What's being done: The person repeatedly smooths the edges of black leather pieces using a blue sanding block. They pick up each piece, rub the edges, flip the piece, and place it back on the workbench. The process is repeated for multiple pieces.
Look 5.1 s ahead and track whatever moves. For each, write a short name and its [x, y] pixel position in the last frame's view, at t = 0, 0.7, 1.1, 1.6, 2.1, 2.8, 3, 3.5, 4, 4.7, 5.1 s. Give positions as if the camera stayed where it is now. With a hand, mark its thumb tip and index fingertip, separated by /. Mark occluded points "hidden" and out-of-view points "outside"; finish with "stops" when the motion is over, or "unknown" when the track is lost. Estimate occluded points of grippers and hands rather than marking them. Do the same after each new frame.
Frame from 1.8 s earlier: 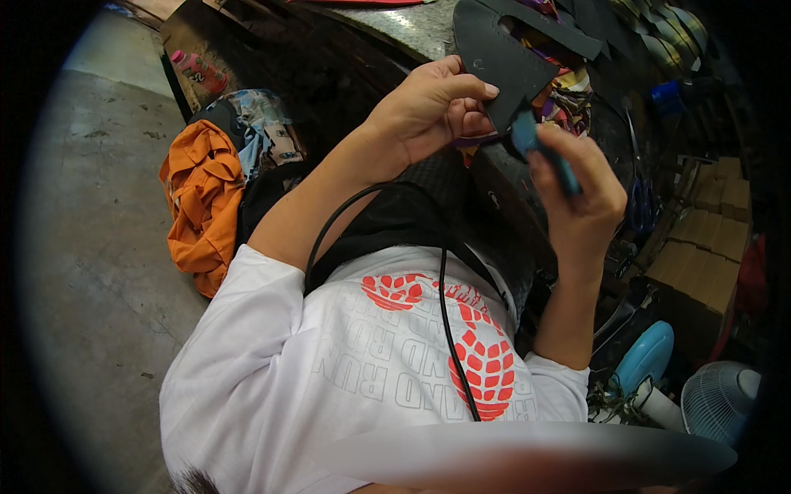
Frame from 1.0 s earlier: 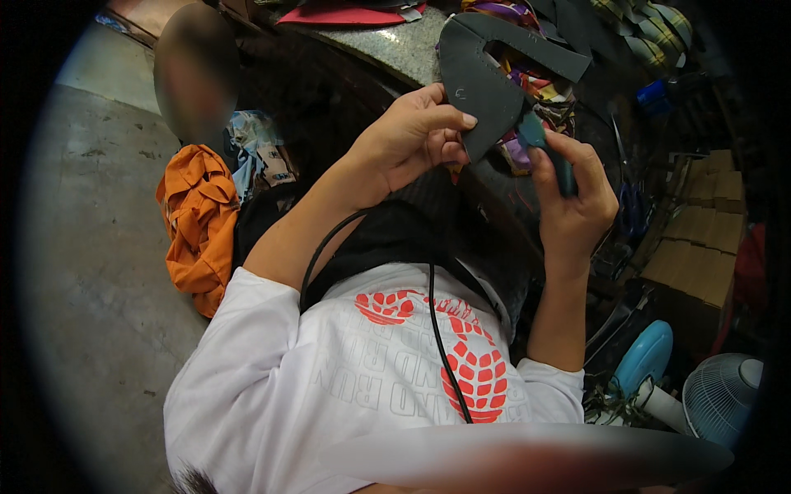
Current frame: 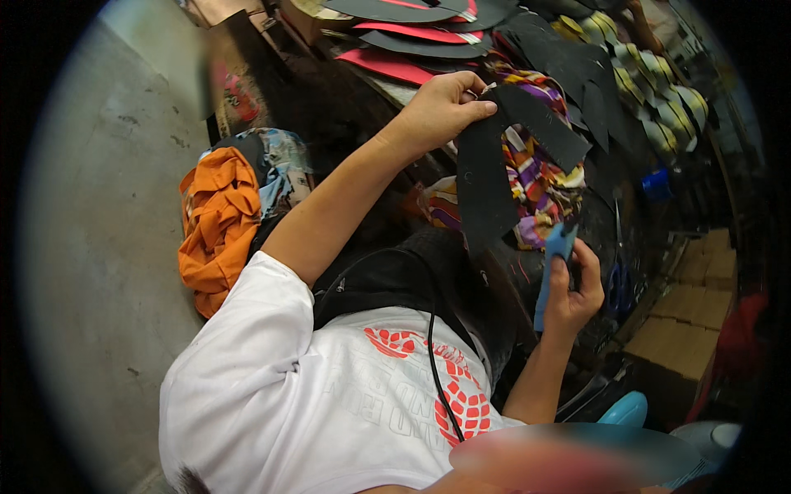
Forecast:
blue sanding block: [554, 266] [558, 268] [561, 267] [557, 255] [559, 251] [547, 263] [543, 230] [524, 247] [599, 239] [595, 261] [629, 259]
black U-shaped leather piece with red backing: [491, 138] [412, 35] [384, 8] [411, 12] [411, 12] hidden hidden hidden hidden hidden hidden
black U-shaped leather piece with red backing: hidden hidden hidden hidden [589, 92] [500, 150] [504, 154] [508, 155] [518, 164] [500, 207] [495, 205]
right hand: [556, 256]/[569, 238] [563, 258]/[573, 243] [564, 256]/[577, 240] [557, 252]/[571, 237] [562, 248]/[576, 233] [553, 240]/[566, 223] [537, 230]/[551, 213] [521, 250]/[530, 230] [591, 244]/[604, 227] [605, 267]/[607, 254] [625, 260]/[634, 248]

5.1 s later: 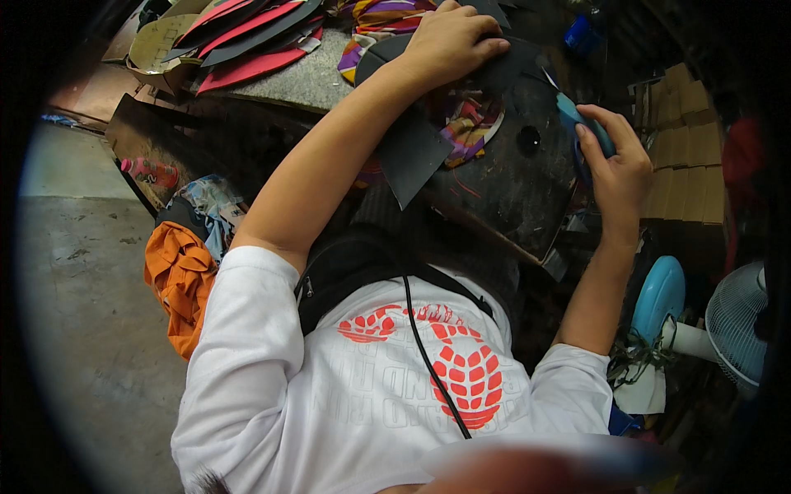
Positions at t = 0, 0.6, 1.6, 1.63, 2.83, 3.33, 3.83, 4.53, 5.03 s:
blue sanding block: [583, 122] [549, 48] [519, 81] [516, 87] [570, 131] [568, 122] [515, 81] [467, 89] [471, 111]
black U-shaped leather piece with red backing: [414, 136] [417, 135] [418, 143] [418, 143] [381, 139] [347, 130] [416, 134] [387, 112] [409, 129]
left hand: [500, 43]/[488, 32] [490, 15]/[492, 24] [487, 14]/[493, 22] [486, 13]/[492, 22] [458, 35]/[448, 32] [384, 37]/[374, 26] [379, 45]/[393, 40] [403, 67]/[405, 89] [406, 74]/[425, 83]
right hand: [579, 125]/[583, 108] [546, 50]/[551, 37] [523, 83]/[519, 63] [522, 89]/[516, 70] [575, 64]/[572, 58] [573, 68]/[563, 57] [523, 71]/[515, 57] [463, 89]/[470, 74] [460, 103]/[464, 87]

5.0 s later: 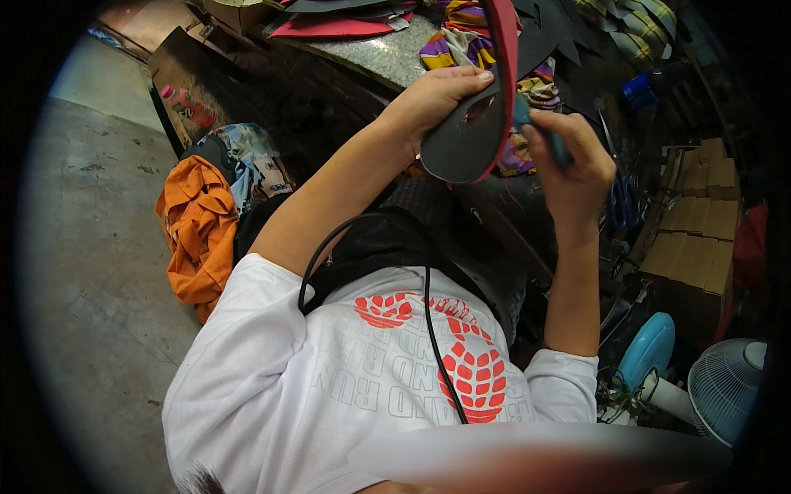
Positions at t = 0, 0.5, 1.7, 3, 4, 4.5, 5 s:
blue sanding block: [541, 130] hidden [528, 131] [527, 134] [512, 123] [511, 124] [503, 157]
black U-shaped leather piece with red backing: [476, 130] [513, 141] [499, 138] [474, 44] [536, 48] [533, 28] [524, 26]
left hand: [488, 79]/[501, 94] [505, 61]/[515, 75] [549, 31]/[559, 38] [431, 55]/[439, 59] [473, 49]/[484, 49] [463, 32]/[476, 32] [451, 27]/[463, 26]
right hand: [533, 120]/[541, 107] [516, 136]/[522, 117] [527, 143]/[525, 117] [531, 117]/[531, 100] [509, 121]/[510, 97] [508, 133]/[504, 109] [504, 162]/[497, 137]

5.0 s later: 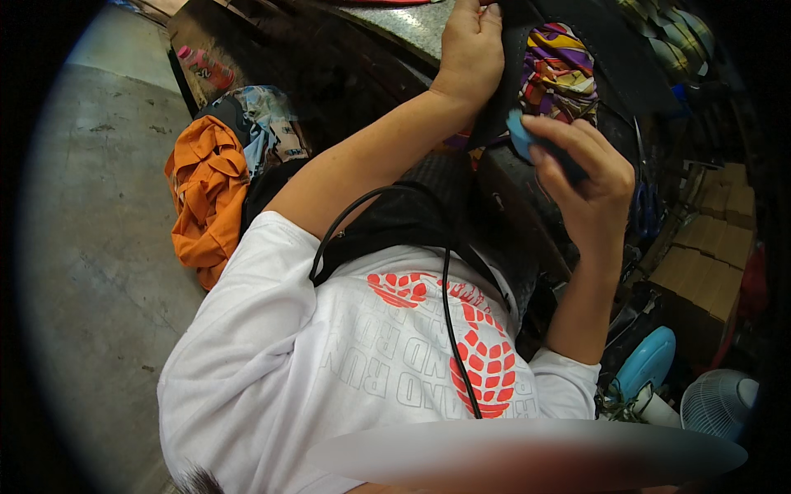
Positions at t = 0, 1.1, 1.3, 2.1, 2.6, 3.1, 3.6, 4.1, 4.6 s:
blue sanding block: [538, 144] [544, 129] [540, 165] [550, 95] [552, 114] [617, 199] [599, 197] stops
black U-shaped leather piece with red backing: [569, 15] [579, 24] [573, 20] [565, 20] [561, 19] [554, 16] [544, 13] hidden hidden
left hand: [493, 4]/[505, 5] [497, 7]/[504, 6] [496, 8]/[502, 8] [509, 12]/[515, 14] [503, 14]/[511, 18] outside [489, 15]/outside unknown
right hand: [537, 150]/[533, 122] [547, 134]/[547, 110] [543, 163]/[538, 139] [543, 101]/[546, 74] [546, 123]/[543, 91] [623, 191]/[632, 154] [605, 198]/[617, 164] [600, 195]/[614, 165] [597, 195]/[610, 165]

